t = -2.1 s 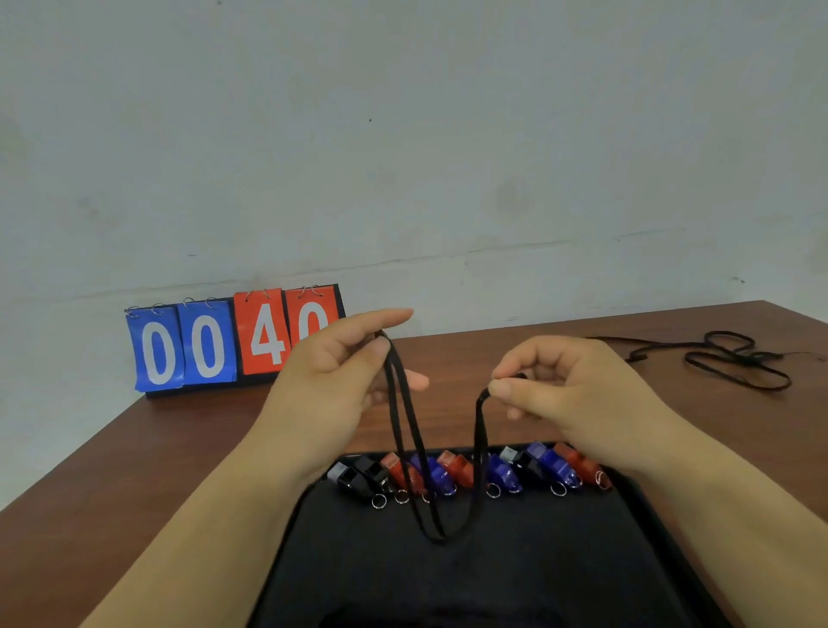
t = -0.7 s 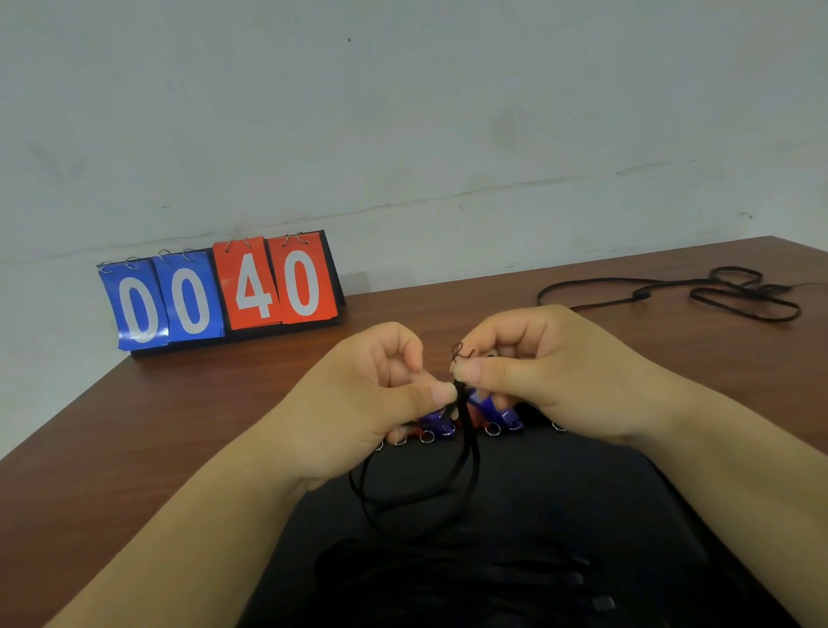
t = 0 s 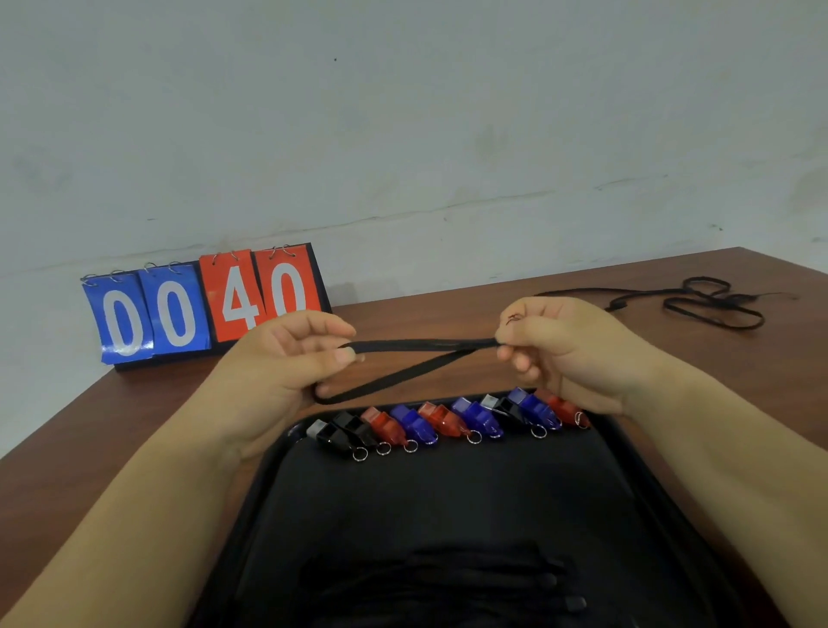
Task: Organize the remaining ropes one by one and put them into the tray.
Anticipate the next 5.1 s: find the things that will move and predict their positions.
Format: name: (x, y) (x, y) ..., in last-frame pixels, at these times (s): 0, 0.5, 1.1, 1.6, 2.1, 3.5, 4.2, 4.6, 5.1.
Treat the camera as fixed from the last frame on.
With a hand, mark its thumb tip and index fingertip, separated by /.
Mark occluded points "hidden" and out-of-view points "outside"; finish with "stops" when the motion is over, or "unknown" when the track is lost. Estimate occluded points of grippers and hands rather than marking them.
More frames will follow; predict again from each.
black lanyard rope: (417, 357) (418, 367) (411, 377) (417, 462) (418, 540) hidden hidden hidden hidden
black lanyard rope: (712, 302) (712, 302) (712, 302) (712, 302) (712, 302) (712, 302) (717, 284) (645, 293) (569, 318)
left hand: (352, 359)/(355, 338) (353, 357)/(358, 346) (343, 373)/(350, 366) (335, 465)/(340, 466) (337, 540)/(346, 533) (614, 334)/(606, 302) (698, 299)/(686, 316) (576, 185)/(585, 192) (472, 253)/(486, 245)
right hand: (496, 339)/(503, 342) (501, 359)/(490, 362) (487, 386)/(486, 377) (501, 443)/(503, 448) (497, 523)/(504, 521) (703, 331)/(720, 296) (771, 262)/(756, 273) (738, 260)/(734, 264) (726, 266)/(716, 265)

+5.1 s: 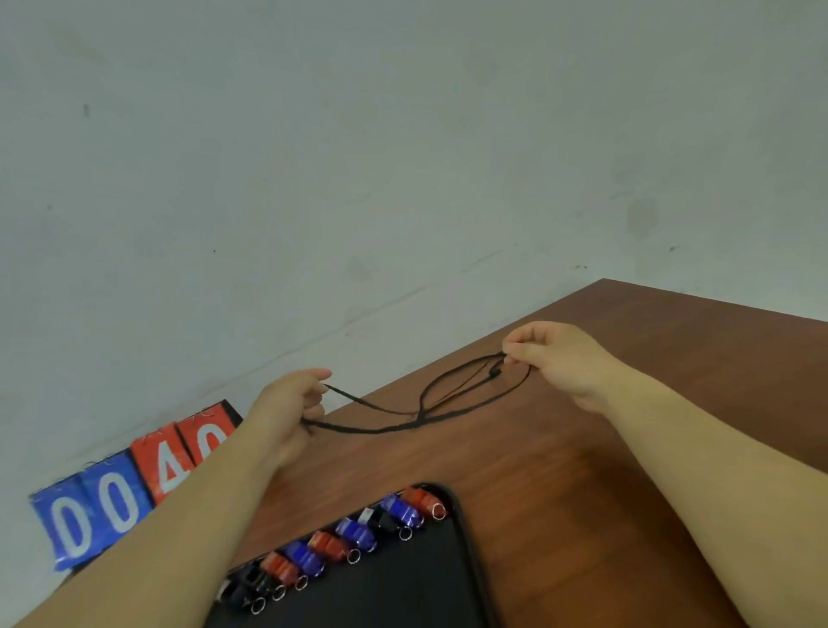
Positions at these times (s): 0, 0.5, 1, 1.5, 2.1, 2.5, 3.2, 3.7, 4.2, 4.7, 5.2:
black lanyard rope: (411, 420) (502, 443) (459, 403) (386, 389) (418, 367) (417, 359) (369, 418) (266, 577) outside outside outside
left hand: (319, 391)/(330, 380) (499, 408)/(447, 340) (477, 350)/(476, 358) (388, 318)/(391, 319) (381, 304)/(379, 296) (371, 299)/(371, 283) (310, 411)/(312, 404) (194, 598)/(196, 592) outside outside outside
right hand: (507, 345)/(503, 345) (481, 353)/(485, 351) (514, 309)/(521, 307) (488, 373)/(491, 369) (459, 398)/(458, 405) (446, 395)/(450, 395) (431, 410)/(431, 412) (340, 554)/(340, 561) (343, 614)/(344, 623) (358, 573)/(363, 595) (357, 610)/(347, 620)

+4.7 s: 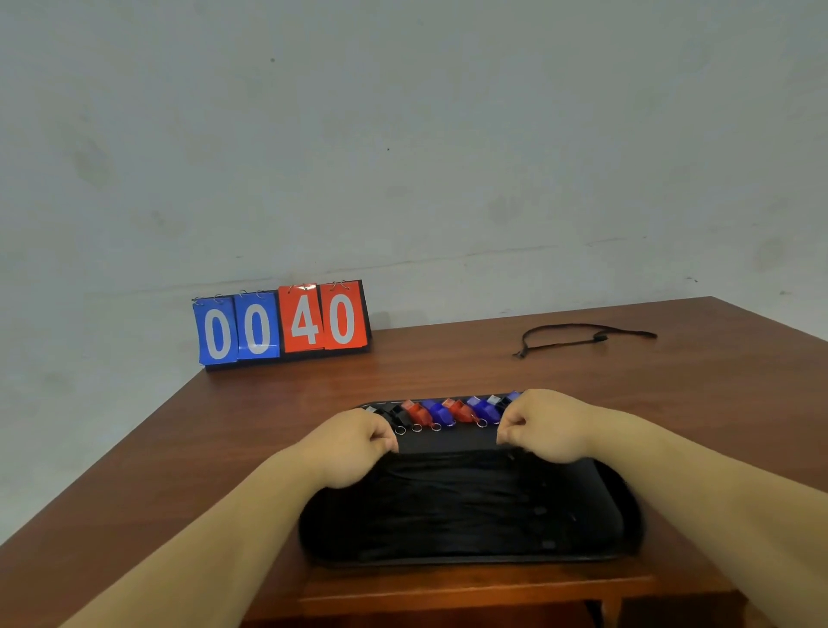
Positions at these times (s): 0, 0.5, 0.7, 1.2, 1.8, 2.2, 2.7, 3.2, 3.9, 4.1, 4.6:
black lanyard rope: (448, 453) (459, 460) (460, 464) (463, 469) hidden hidden hidden hidden hidden hidden hidden
black lanyard rope: (582, 333) (582, 333) (582, 333) (582, 333) (582, 333) (582, 333) (581, 335) (492, 350) (438, 363) (440, 363) (445, 364)
left hand: (389, 437)/(397, 450) (426, 448)/(424, 455) (426, 447)/(416, 467) (431, 453)/(420, 464) (508, 381)/(498, 378) (554, 360)/(540, 332) (531, 347)/(534, 354) (427, 324)/(433, 324) (334, 360)/(332, 354) (333, 363)/(331, 358) (340, 369)/(340, 357)
right hand: (505, 428)/(500, 446) (501, 451)/(489, 456) (505, 454)/(492, 462) (504, 453)/(494, 457) (552, 384)/(549, 384) (585, 352)/(579, 338) (578, 356)/(570, 336) (545, 336)/(546, 337) (548, 356)/(543, 353) stops

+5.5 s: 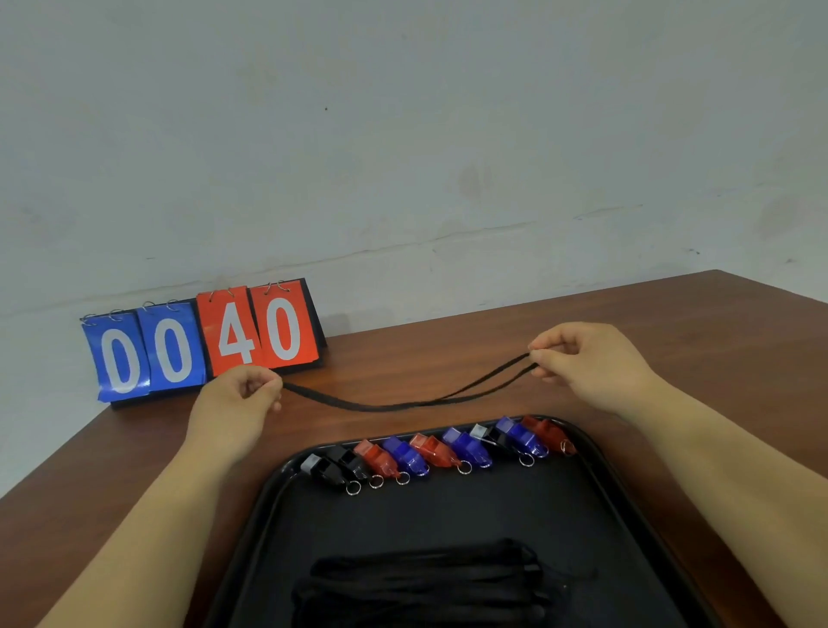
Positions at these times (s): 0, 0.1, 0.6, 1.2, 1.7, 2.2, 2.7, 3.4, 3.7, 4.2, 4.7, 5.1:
black lanyard rope: (411, 404) (407, 420) (424, 425) (483, 401) (491, 394) (495, 395) (494, 393) (477, 334) (436, 385) (409, 531) (411, 542) (416, 545)
left hand: (277, 381)/(282, 383) (283, 378)/(286, 372) (373, 323)/(388, 322) (484, 319)/(493, 317) (510, 325)/(504, 322) (516, 334)/(507, 334) (507, 339)/(512, 340) (402, 326)/(408, 320) (360, 383)/(363, 376) (325, 524)/(318, 534) (321, 529)/(332, 545) (341, 526)/(321, 553)
right hand: (537, 352)/(532, 351) (528, 359)/(522, 358) (513, 360)/(504, 359) (529, 343)/(525, 322) (531, 345)/(524, 324) (534, 341)/(525, 329) (539, 350)/(535, 338) (553, 340)/(547, 333) (519, 377)/(510, 376) (499, 514)/(503, 521) (491, 510)/(498, 523) (490, 522)/(497, 531)

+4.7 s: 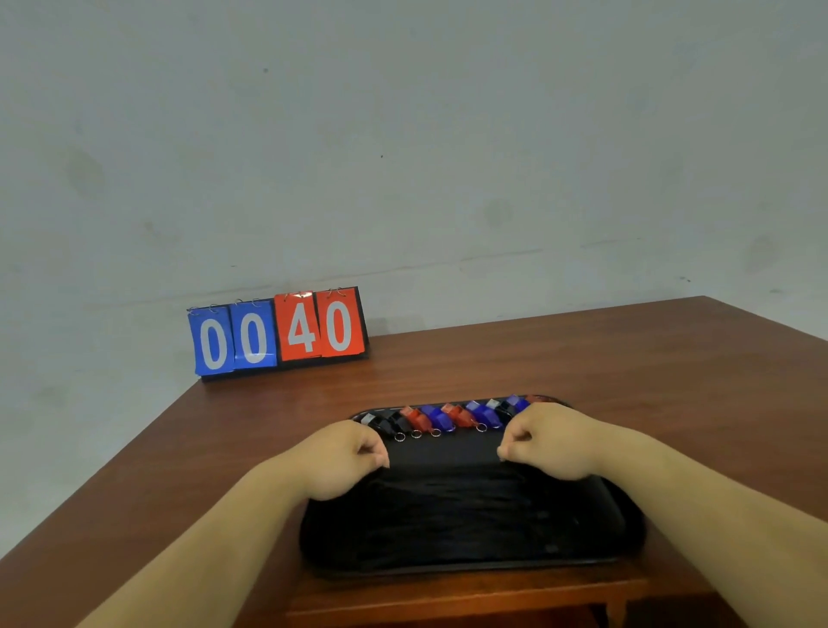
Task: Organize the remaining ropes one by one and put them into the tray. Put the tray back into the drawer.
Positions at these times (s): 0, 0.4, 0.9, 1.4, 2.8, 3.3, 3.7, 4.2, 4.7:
black tray with whistles: (468, 487) (468, 487) (468, 487) (468, 487) (462, 490) (431, 553) outside outside outside
left hand: (382, 454)/(388, 466) (397, 450)/(382, 469) (392, 460)/(387, 466) (386, 463)/(379, 446) (402, 626)/(366, 495) outside/(283, 574) outside unknown
right hand: (500, 447)/(505, 459) (499, 452)/(504, 463) (505, 464)/(511, 474) (521, 465)/(515, 434) outside/(545, 481) outside/(534, 555) unknown

